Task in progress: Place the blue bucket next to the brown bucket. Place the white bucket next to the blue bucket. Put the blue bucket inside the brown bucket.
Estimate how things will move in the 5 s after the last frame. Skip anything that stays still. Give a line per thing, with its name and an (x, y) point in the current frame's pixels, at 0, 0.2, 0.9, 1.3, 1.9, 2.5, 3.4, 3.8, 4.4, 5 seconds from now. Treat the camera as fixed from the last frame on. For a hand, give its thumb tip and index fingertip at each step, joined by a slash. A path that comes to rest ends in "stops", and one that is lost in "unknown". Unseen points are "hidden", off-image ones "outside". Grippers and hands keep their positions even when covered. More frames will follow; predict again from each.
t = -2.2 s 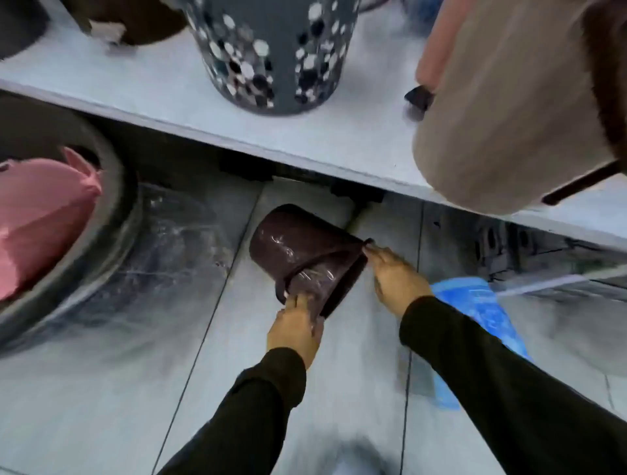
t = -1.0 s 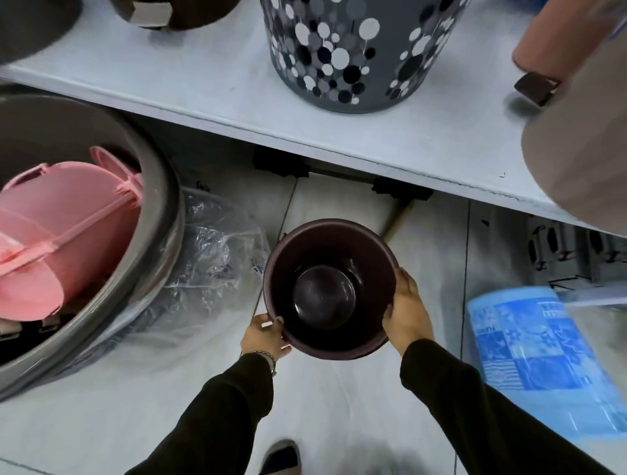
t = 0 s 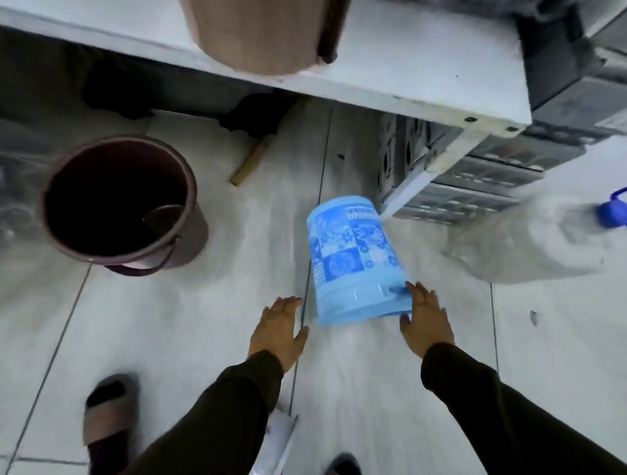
blue bucket: (356, 261) (357, 258) (373, 260) (385, 259) (388, 258) (388, 258) (388, 258) (388, 258) (390, 277) (168, 212)
small white bucket: (275, 444) (275, 444) (275, 444) (275, 444) (275, 444) outside (222, 388) (223, 376) stops
left hand: (305, 322)/(300, 294) (337, 325)/(328, 308) (328, 269)/(323, 268) (343, 271)/(324, 255) (287, 368)/(275, 320) outside (192, 415)/(174, 419) (279, 322)/(264, 299) (342, 281)/(337, 272) outside
right hand: (405, 318)/(409, 286) (406, 300)/(409, 288) (424, 290)/(447, 262) (432, 288)/(454, 271) (381, 354)/(385, 309) (281, 468)/(277, 443) (270, 396)/(280, 349) (427, 327)/(442, 322) (436, 336)/(431, 321) (295, 217)/(316, 153)

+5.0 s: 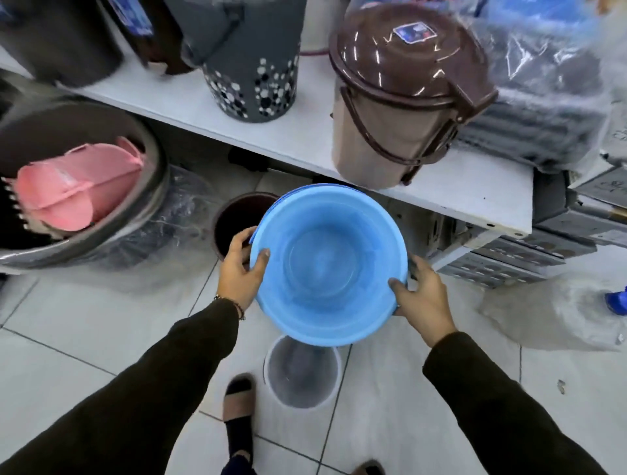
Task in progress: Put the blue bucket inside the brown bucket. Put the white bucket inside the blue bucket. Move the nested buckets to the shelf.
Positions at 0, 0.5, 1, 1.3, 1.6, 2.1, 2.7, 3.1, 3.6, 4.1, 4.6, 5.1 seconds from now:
brown bucket: (238, 217) (238, 217) (238, 217) (238, 217) (238, 217) (238, 217) (238, 217) (238, 217) (238, 217) (238, 217) (249, 317) (227, 324)
blue bucket: (329, 264) (238, 220) (247, 240) (249, 249) (243, 254) (243, 254) (243, 254) (243, 254) (243, 254) (243, 254) (244, 252) (204, 256)
small white bucket: (303, 372) (303, 372) (303, 372) (303, 372) (303, 372) (303, 372) (318, 358) (300, 278) (237, 243) (249, 253) (249, 257) (218, 260)
left hand: (268, 253)/(260, 234) (183, 228)/(175, 211) (206, 246)/(203, 232) (208, 253)/(208, 241) (210, 259)/(213, 245) (258, 371)/(256, 356) (283, 374)/(282, 372) (251, 303)/(245, 294) (203, 257)/(197, 249) (220, 261)/(195, 264) (221, 271)/(201, 281) (168, 279)/(152, 268)
right hand: (392, 279)/(404, 251) (286, 218)/(294, 189) (286, 244)/(297, 219) (285, 259)/(301, 238) (296, 274)/(314, 254) (328, 391)/(344, 383) (352, 388)/(357, 371) (340, 309)/(348, 287) (269, 258)/(270, 248) (267, 270)/(300, 259) (270, 284)/(281, 277) (247, 297)/(261, 290)

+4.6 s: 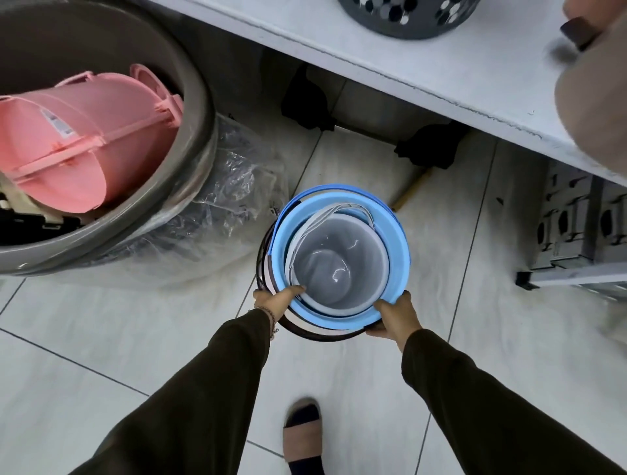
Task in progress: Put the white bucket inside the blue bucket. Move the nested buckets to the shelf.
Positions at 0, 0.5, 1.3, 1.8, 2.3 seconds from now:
brown bucket: (318, 332) (308, 407) hidden hidden hidden
blue bucket: (340, 259) (348, 307) hidden hidden hidden
small white bucket: (337, 261) (344, 298) hidden hidden outside
left hand: (303, 286)/(266, 292) (268, 340)/(231, 312) unknown
right hand: (373, 305)/(384, 293) (405, 371)/(420, 354) unknown

